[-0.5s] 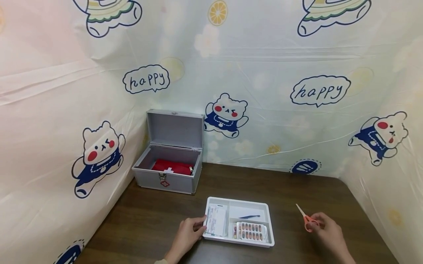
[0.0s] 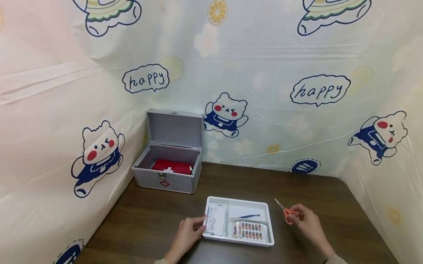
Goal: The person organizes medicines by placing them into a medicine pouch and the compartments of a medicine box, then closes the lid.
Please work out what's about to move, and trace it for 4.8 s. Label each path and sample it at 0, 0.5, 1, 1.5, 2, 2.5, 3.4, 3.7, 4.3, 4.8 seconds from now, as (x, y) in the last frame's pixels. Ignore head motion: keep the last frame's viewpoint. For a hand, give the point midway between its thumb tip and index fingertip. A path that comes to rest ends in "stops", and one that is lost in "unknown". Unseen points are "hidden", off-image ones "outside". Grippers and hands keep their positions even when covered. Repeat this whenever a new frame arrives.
orange-handled scissors: (286, 211) (267, 207) (254, 209) (252, 212) (239, 187) stops
white compartment tray: (238, 221) (238, 221) (238, 221) (238, 221) (238, 221) (238, 221) (244, 222) (259, 218) (255, 200) (238, 194)
silver metal medicine box: (169, 163) (169, 163) (169, 163) (169, 163) (169, 163) (170, 162) (175, 165) (183, 171) (209, 188) (230, 201)
left hand: (200, 224) (200, 224) (200, 224) (200, 224) (197, 219) (143, 164) (135, 171) (144, 176) (169, 194) (186, 200)
right hand: (283, 215) (265, 210) (251, 211) (251, 209) (264, 217) (261, 227) (267, 230) (283, 228) (282, 212) (265, 206)

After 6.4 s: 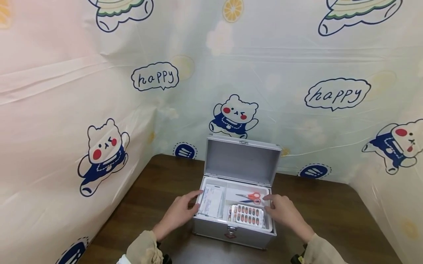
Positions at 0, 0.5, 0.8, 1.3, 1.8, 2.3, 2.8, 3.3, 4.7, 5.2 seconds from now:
left hand: (196, 199) (200, 192) (200, 194) (196, 177) (208, 134) (204, 159) (199, 204) (202, 209) stops
right hand: (258, 203) (260, 199) (257, 204) (271, 184) (270, 146) (272, 171) (264, 216) (261, 222) (233, 219) (231, 220)

